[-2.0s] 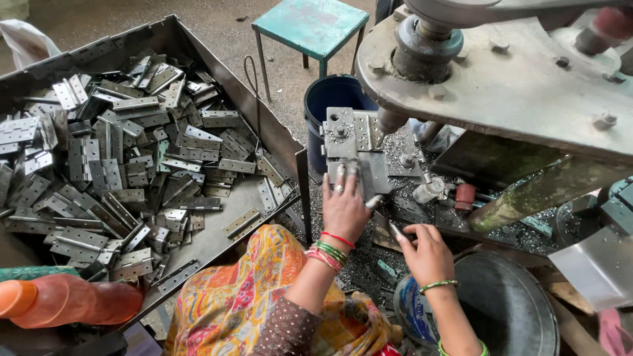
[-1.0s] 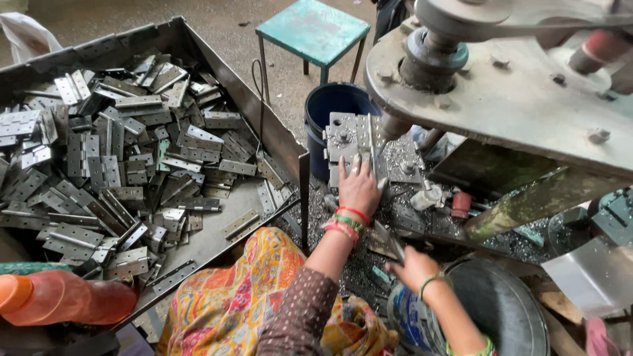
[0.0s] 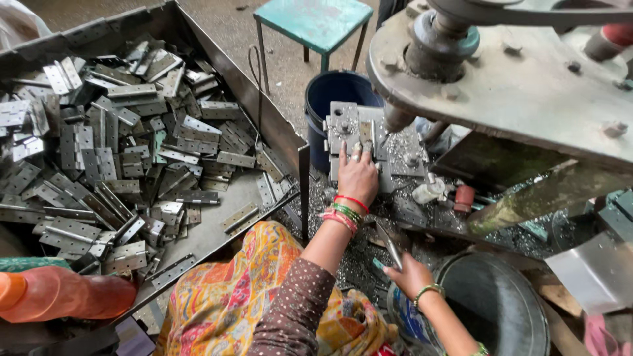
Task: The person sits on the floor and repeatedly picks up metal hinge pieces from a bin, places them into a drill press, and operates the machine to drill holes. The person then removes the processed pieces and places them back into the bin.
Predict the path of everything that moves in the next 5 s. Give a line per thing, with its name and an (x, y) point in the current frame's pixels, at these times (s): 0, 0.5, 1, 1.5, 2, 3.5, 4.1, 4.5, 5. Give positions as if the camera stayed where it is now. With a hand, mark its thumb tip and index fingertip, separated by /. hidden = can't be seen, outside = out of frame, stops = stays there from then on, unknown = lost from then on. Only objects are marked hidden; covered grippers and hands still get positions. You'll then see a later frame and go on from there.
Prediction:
steel lever handle: (390, 244) (388, 247) (398, 234) (394, 230) (397, 233) (389, 248) (388, 248) (389, 206) (394, 211)
steel butt hinge: (373, 139) (372, 131) (385, 198) (368, 163) (374, 162) (373, 137) (373, 129) (366, 135) (366, 135)
grey finger guard: (367, 152) (368, 140) (368, 198) (365, 163) (368, 163) (367, 148) (363, 143) (337, 226) (361, 260)
left hand: (375, 165)/(367, 165) (373, 155)/(368, 158) (376, 213)/(376, 202) (376, 177)/(374, 167) (372, 183)/(369, 176) (368, 165)/(366, 164) (372, 153)/(370, 151) (308, 241)/(336, 225) (302, 261)/(361, 252)
right hand: (384, 265)/(399, 262) (383, 267)/(399, 265) (406, 228)/(422, 219) (407, 228)/(422, 220) (406, 229)/(418, 221) (384, 264)/(396, 263) (385, 268)/(398, 267) (402, 243)/(412, 229) (399, 275)/(395, 250)

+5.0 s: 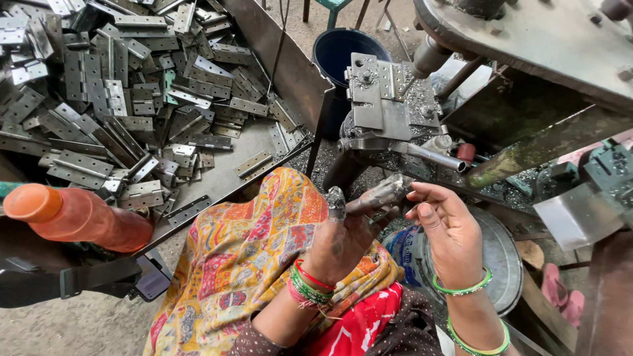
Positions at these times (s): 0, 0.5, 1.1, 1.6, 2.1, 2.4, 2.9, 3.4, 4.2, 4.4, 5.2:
grey finger guard: (388, 194) (415, 217) (439, 224) (453, 212) (453, 219) (449, 248) (436, 242) (417, 224) (390, 208) (395, 212) (371, 223)
left hand: (334, 192)/(388, 187) (393, 237)/(413, 212) (387, 250)/(404, 218) (323, 226)/(397, 207) (326, 228)/(393, 219) (329, 234)/(393, 237) (334, 237)/(398, 240) (376, 249)/(392, 226) (346, 207)/(384, 192) (357, 209)/(388, 196) (353, 222)/(371, 217)
right hand: (423, 207)/(418, 187) (429, 213)/(420, 202) (449, 245)/(459, 212) (486, 221)/(462, 201) (471, 216)/(444, 212) (461, 241)/(443, 225) (449, 238)/(432, 215) (429, 241)/(434, 215) (425, 213)/(410, 195) (408, 224)/(406, 199) (384, 235)/(378, 219)

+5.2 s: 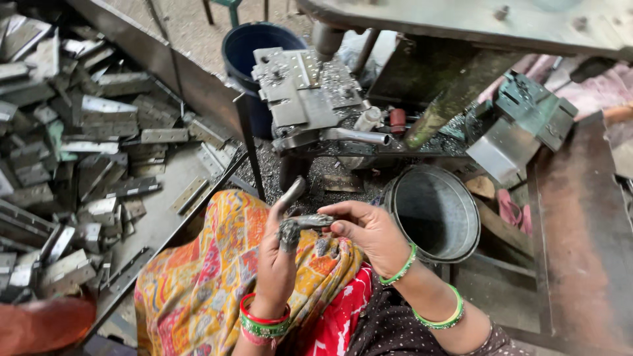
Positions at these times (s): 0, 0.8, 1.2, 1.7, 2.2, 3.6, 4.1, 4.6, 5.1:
steel butt hinge: hidden hidden hidden hidden hidden hidden (17, 213) (14, 213) (107, 193)
grey finger guard: (316, 221) (295, 236) (294, 241) (314, 242) (267, 185) hidden (177, 213) (33, 209) (91, 204)
left hand: (296, 228)/(315, 215) (287, 236)/(288, 216) (284, 242)/(288, 228) (300, 240)/(306, 221) (258, 203)/(264, 197) (182, 193)/(186, 187) (188, 214)/(178, 210) (51, 206)/(30, 208) (115, 203)/(90, 198)
right hand: (334, 228)/(325, 214) (303, 237)/(302, 234) (303, 243)/(302, 240) (323, 244)/(320, 236) (311, 259)/(309, 237) (61, 333)/(61, 319) (231, 295)/(249, 296) (229, 293)/(246, 299) (215, 302)/(232, 312)

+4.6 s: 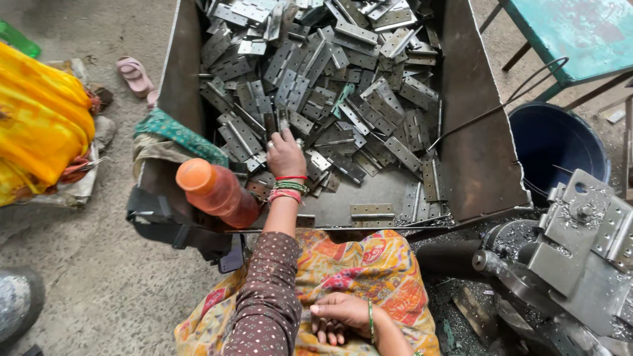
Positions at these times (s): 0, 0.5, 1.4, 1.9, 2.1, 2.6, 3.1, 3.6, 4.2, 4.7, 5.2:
steel lever handle: (590, 342) (590, 342) (590, 342) (573, 331) (568, 337) (546, 350) (510, 343) (506, 344) (510, 343) (503, 343) outside
steel butt hinge: (617, 232) (617, 232) (617, 232) (617, 232) (617, 232) (629, 230) outside outside hidden hidden hidden
steel butt hinge: (276, 123) (329, 164) (559, 254) (587, 275) (581, 277) (582, 262) (584, 259) (591, 250) (600, 241) (607, 227) (579, 313)
grey finger guard: (285, 128) (314, 161) (542, 239) (571, 264) (559, 270) (569, 255) (572, 254) (577, 246) (577, 243) (584, 234) (564, 297)
left hand: (293, 135)/(284, 126) (325, 173)/(317, 157) (547, 285)/(532, 254) (562, 299)/(563, 275) (560, 309)/(551, 283) (558, 280)/(562, 260) (562, 279)/(561, 266) (576, 277)/(562, 263) (570, 267)/(560, 258) (579, 259)/(569, 251) (556, 324)/(560, 311)
right hand: (315, 309)/(319, 328) (304, 307)/(304, 328) outside (552, 339)/(580, 346) (546, 350)/outside outside outside outside outside outside outside

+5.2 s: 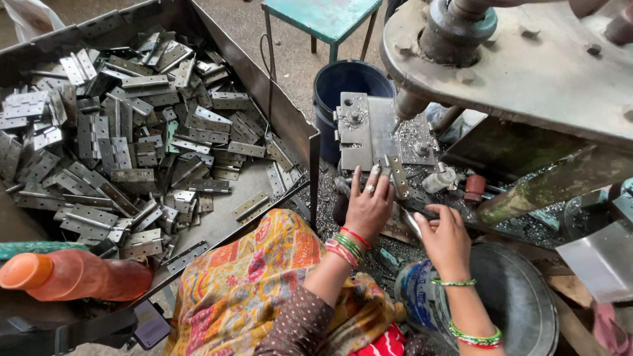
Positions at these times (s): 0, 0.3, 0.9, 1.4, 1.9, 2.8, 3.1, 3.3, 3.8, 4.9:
steel lever handle: (409, 220) (407, 218) (408, 217) (409, 218) (406, 223) (400, 232) (406, 223) (402, 233) (400, 234) (431, 206)
steel butt hinge: (392, 178) (385, 152) (383, 160) (385, 149) (385, 143) (385, 126) (384, 121) stops
grey finger guard: (385, 175) (405, 151) (381, 159) (382, 141) (383, 138) (380, 136) (380, 131) (395, 161) (366, 212) (227, 172)
left hand: (392, 195)/(389, 185) (403, 170)/(406, 163) (388, 188)/(380, 169) (393, 166)/(383, 152) (395, 161)/(383, 160) (386, 157)/(381, 153) (389, 148)/(385, 145) (393, 173)/(398, 164) (369, 233)/(366, 216) (223, 182)/(227, 168)
right hand: (417, 216)/(429, 209) (417, 215)/(431, 208) (419, 215)/(429, 210) (411, 229)/(426, 219) (402, 250)/(422, 241) (397, 256)/(412, 254) (402, 242)/(422, 240) (400, 250)/(412, 249) (398, 253)/(410, 253) (457, 211)/(467, 210)

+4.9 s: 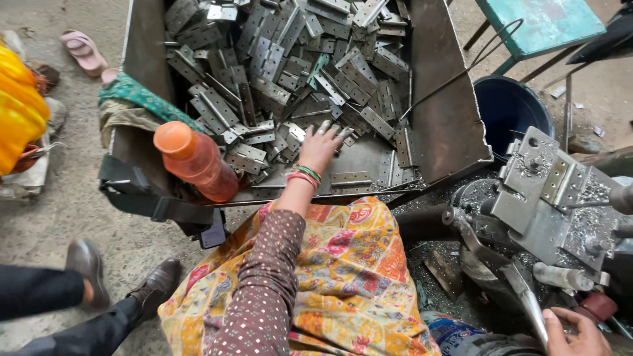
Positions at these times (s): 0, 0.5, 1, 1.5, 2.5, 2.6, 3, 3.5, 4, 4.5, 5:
steel lever handle: (519, 287) (518, 294) (524, 295) (522, 296) (536, 333) (536, 333) (536, 333) (536, 333) (536, 333) (528, 313) (519, 304)
steel butt hinge: (336, 141) (324, 147) (490, 185) (511, 202) (526, 307) (527, 312) (524, 309) (516, 302) (543, 296) (526, 222) (529, 208)
grey finger guard: (345, 133) (405, 153) (495, 182) (498, 198) (502, 283) (501, 286) (506, 292) (486, 277) (532, 304) (525, 230) (519, 209)
left hand: (337, 140)/(348, 129) (326, 150)/(335, 144) (458, 195)/(480, 183) (480, 211)/(501, 196) (494, 297)/(506, 286) (495, 300)/(505, 290) (495, 313)/(506, 292) (483, 293)/(494, 284) (496, 328)/(525, 328) (520, 250)/(533, 233) (510, 232)/(514, 215)
right hand: (548, 312)/(557, 317) (541, 316)/(550, 318) (528, 307)/(533, 305) (516, 300)/(521, 299) (529, 320)/(536, 295) (531, 322)/(535, 299) (532, 314)/(535, 300) (534, 319)/(531, 301) (538, 308)/(532, 302) (529, 303)/(522, 287) (494, 303)/(515, 293)

